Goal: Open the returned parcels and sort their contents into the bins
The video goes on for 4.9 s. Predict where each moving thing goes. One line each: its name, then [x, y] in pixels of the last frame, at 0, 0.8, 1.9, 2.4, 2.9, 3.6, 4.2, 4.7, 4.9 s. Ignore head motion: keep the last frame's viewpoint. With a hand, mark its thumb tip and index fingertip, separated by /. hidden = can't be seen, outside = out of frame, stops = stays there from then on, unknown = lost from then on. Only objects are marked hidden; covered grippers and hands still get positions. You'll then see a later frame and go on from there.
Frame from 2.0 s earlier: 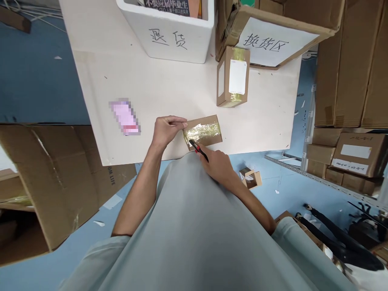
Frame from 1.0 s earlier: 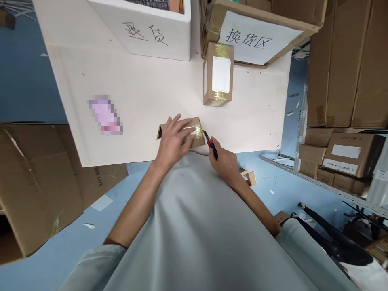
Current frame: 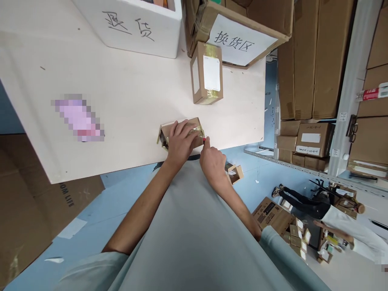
small brown cardboard parcel: [182, 134] [183, 136] [172, 140] [168, 134] [161, 133] [178, 128] [181, 128] [180, 129] [180, 132]
red and black utility knife: [205, 142] [203, 138] [212, 129] stops
left hand: [196, 136]/[202, 134] [198, 138]/[202, 135] [179, 143]/[180, 136] [167, 139]/[166, 131] [140, 145]/[141, 131] [152, 133]/[153, 134] [167, 135]/[156, 135] [168, 144]/[158, 132] [170, 143]/[178, 132]
right hand: [207, 149]/[208, 134] [206, 147]/[207, 132] [212, 135]/[216, 126] [192, 130]/[189, 129] [189, 131]/[188, 130] [199, 128]/[200, 129] [197, 127]/[202, 119] [197, 108]/[199, 112] [195, 115]/[195, 116]

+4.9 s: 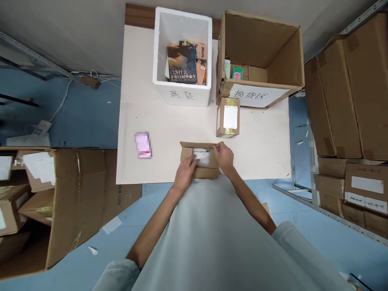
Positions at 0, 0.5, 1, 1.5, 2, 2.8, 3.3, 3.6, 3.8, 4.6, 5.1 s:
white plastic packing cushion: [202, 157] [202, 157] [202, 157] [200, 160] [200, 159] [199, 135] [192, 132] [193, 133] [189, 133] stops
left hand: [191, 168]/[198, 160] [186, 167]/[192, 160] [184, 166]/[183, 153] [197, 162]/[199, 150] [196, 158]/[199, 160] [191, 132]/[197, 130] [188, 128]/[191, 127] [186, 131]/[189, 122] [189, 153]/[192, 148] [197, 159]/[205, 154] [200, 155]/[204, 154]
right hand: [213, 147]/[214, 148] [213, 165]/[211, 161] [217, 169]/[218, 155] [205, 163]/[204, 150] [205, 159]/[203, 158] [206, 135]/[203, 133] [198, 129]/[196, 127] [200, 132]/[200, 124] [208, 146]/[206, 144] [209, 166]/[206, 165] [209, 165]/[208, 164]

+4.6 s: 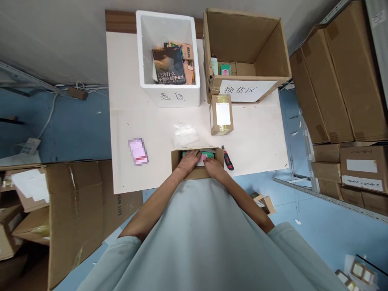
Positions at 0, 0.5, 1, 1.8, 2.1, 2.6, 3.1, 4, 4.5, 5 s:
green and pink product box: [201, 158] [200, 156] [200, 155] [200, 155] [199, 154] [240, 144] [281, 150] [306, 156] [293, 150] [291, 154]
left hand: [195, 159]/[202, 154] [197, 155]/[201, 153] [195, 158]/[201, 152] [194, 162]/[196, 152] [204, 157]/[200, 146] [242, 150]/[228, 130] [257, 132]/[248, 132] [278, 140]/[272, 129] [256, 129]/[255, 128] [242, 148]/[243, 137]
right hand: [207, 164]/[204, 164] [207, 164]/[206, 163] [214, 162]/[211, 158] [217, 166]/[217, 158] [194, 171]/[216, 152] [222, 159]/[241, 144] [259, 163]/[241, 158] [249, 162]/[249, 147] [247, 161]/[246, 145] [251, 167]/[243, 148]

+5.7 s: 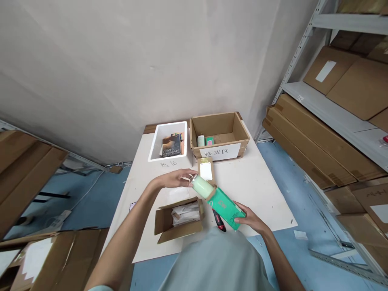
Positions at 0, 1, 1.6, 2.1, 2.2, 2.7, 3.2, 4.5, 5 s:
green and pink product box: [226, 208] [219, 206] [219, 206] [219, 206] [219, 206] [219, 206] [219, 206] [219, 206] [228, 193]
pale green bottle: [203, 188] [212, 184] [213, 186] [213, 189] [213, 190] [213, 189] [216, 195] [223, 199] [210, 194]
left hand: [193, 186]/[200, 176] [201, 168]/[204, 160] [196, 165]/[200, 163] [207, 175]/[208, 167] [207, 175]/[207, 167] [210, 175]/[206, 168] [206, 173]/[210, 171] [214, 181]/[212, 179] [202, 182]/[199, 181]
right hand: [235, 220]/[229, 201] [212, 210]/[224, 186] [217, 209]/[230, 199] [227, 200]/[213, 201] [227, 202]/[214, 201] [215, 210]/[222, 192] [230, 207]/[218, 204] [233, 203]/[223, 205] [230, 205]/[234, 197]

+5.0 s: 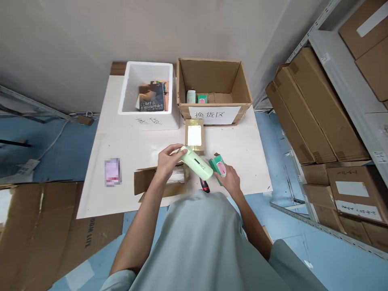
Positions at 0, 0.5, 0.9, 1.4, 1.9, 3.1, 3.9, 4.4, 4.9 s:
green and pink product box: [219, 167] [219, 168] [220, 167] [216, 165] [216, 175] [212, 175] [202, 181] [208, 169] [204, 170]
pale green bottle: [196, 162] [192, 155] [196, 157] [191, 156] [194, 159] [195, 159] hidden hidden hidden
left hand: [188, 149]/[184, 147] [183, 146]/[177, 143] [190, 148]/[185, 143] [184, 147]/[179, 143] [188, 150]/[183, 144] [189, 151]/[185, 145] [203, 161]/[200, 160] [198, 160]/[202, 157] [202, 163]/[200, 153]
right hand: [215, 173]/[221, 166] [224, 182]/[226, 175] [226, 179]/[227, 169] [216, 174]/[221, 165] [216, 183]/[219, 170] [210, 187]/[214, 164] [199, 185]/[203, 162] [213, 165]/[203, 167] unknown

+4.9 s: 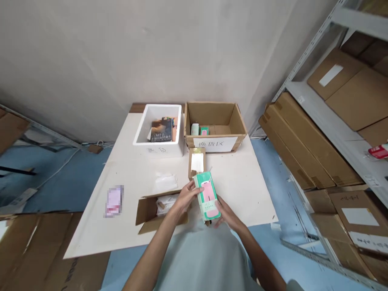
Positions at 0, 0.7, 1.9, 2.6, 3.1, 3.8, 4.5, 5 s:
small brown cardboard parcel: [164, 210] [164, 210] [164, 210] [164, 210] [164, 210] [163, 212] [245, 265] outside
white plastic packing cushion: [166, 182] [166, 182] [163, 183] [149, 179] [169, 206] [163, 207] [248, 258] outside
green and pink product box: [207, 196] [204, 127] stops
left hand: [205, 188]/[204, 179] [184, 140]/[182, 134] [165, 192]/[166, 175] [143, 184]/[153, 176] [161, 212]/[168, 202] [136, 207]/[148, 206] [233, 239]/[236, 228] [276, 267]/[274, 257]

